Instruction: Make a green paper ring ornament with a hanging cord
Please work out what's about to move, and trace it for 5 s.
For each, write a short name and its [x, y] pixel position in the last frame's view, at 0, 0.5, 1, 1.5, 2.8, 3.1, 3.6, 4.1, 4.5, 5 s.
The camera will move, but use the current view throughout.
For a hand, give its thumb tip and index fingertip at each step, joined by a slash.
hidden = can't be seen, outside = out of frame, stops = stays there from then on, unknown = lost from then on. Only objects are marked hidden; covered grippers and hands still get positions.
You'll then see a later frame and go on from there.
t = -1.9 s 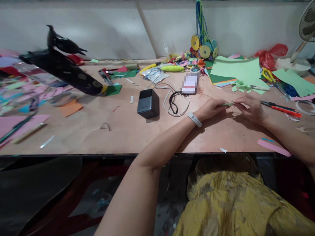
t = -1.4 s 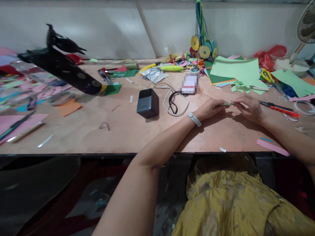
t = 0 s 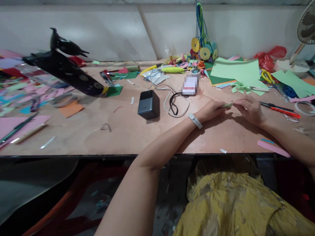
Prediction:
green folded paper ring segment: [227, 106] [227, 105] [227, 108] [227, 104] [225, 100] [224, 100] [222, 101] stops
small folded green paper unit: hidden hidden hidden hidden [245, 89] [246, 88] [230, 98] [230, 95] [227, 99] [226, 100]
left hand: [228, 109]/[230, 111] [230, 109]/[230, 110] [230, 113]/[231, 113] [230, 106]/[225, 111] [229, 102]/[222, 106] [227, 102]/[223, 104] [226, 103]/[226, 104] stops
right hand: [235, 105]/[230, 106] [234, 103]/[231, 104] [230, 106]/[229, 108] [230, 102]/[228, 104] [243, 92]/[243, 90] [244, 87]/[244, 88] [228, 97]/[229, 98] [229, 96]/[226, 92] [227, 98]/[227, 99] [227, 101]/[225, 101]

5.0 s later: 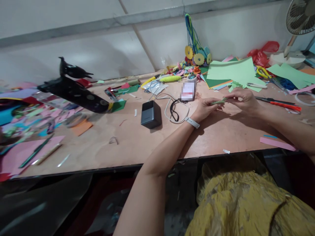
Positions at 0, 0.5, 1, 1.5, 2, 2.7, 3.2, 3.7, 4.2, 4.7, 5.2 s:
left hand: [223, 105]/[224, 103] [223, 105]/[224, 103] [223, 105]/[224, 103] [223, 105]/[223, 103] [223, 104]/[223, 103] [224, 105]/[224, 103] [229, 106]/[225, 109] [228, 108]/[224, 111] [222, 98]/[223, 101] [222, 99]/[222, 103] [222, 97]/[220, 102]
right hand: [224, 101]/[223, 101] [225, 99]/[223, 100] [225, 100]/[222, 101] [225, 100]/[222, 101] [227, 101]/[223, 105] [227, 101]/[222, 102] [225, 99]/[223, 101] [225, 104]/[223, 107] [226, 97]/[228, 99] [223, 101]/[227, 103] [227, 88]/[226, 84]

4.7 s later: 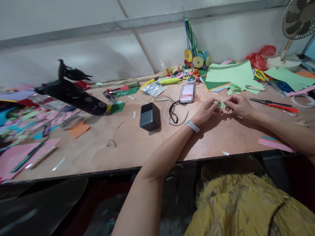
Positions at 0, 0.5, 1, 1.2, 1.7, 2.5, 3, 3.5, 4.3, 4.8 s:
green folded paper ring segment: [222, 105] [221, 103] [222, 104] [219, 104] [220, 106] [219, 105] [215, 100] [216, 101] [217, 102] [217, 104]
pile of folded green paper pieces: [234, 88] [230, 90] [229, 103] [228, 109] [225, 112] stops
left hand: [221, 102]/[220, 105] [221, 99]/[219, 104] [223, 103]/[220, 106] [224, 107]/[221, 107] [225, 108]/[222, 108] [225, 107]/[222, 108] [219, 100]/[218, 101] [220, 102]/[220, 102] [222, 104]/[221, 104] [223, 107]/[218, 103]
right hand: [221, 103]/[226, 106] [225, 91]/[224, 86] unknown

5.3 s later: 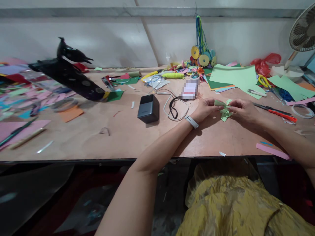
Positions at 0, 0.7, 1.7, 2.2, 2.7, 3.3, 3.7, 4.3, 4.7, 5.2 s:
left hand: [224, 108]/[224, 103] [226, 110]/[224, 110] [224, 107]/[224, 105] [223, 106]/[223, 106] [223, 106]/[222, 106] [223, 107]/[222, 107] [225, 107]/[224, 108] [225, 107]/[225, 108] [227, 106]/[227, 107] [223, 101]/[221, 102]

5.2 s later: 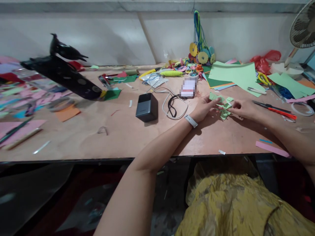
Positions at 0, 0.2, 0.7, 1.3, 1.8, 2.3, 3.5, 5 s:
green folded paper ring segment: [214, 97] [214, 97] [219, 103] [219, 101] [220, 102] [218, 100] [218, 100] [219, 103]
left hand: [222, 99]/[220, 100] [222, 100]/[222, 101] [225, 109]/[227, 108] [226, 105]/[227, 106] [229, 106]/[228, 108] [225, 104]/[226, 104] [224, 105]/[227, 102] [227, 109]/[227, 108]
right hand: [226, 110]/[234, 111] [225, 110]/[232, 112] [230, 104]/[235, 107] [228, 101]/[230, 102] [233, 94]/[235, 97] [231, 99]/[229, 97] [232, 102]/[228, 103] [232, 102]/[227, 102]

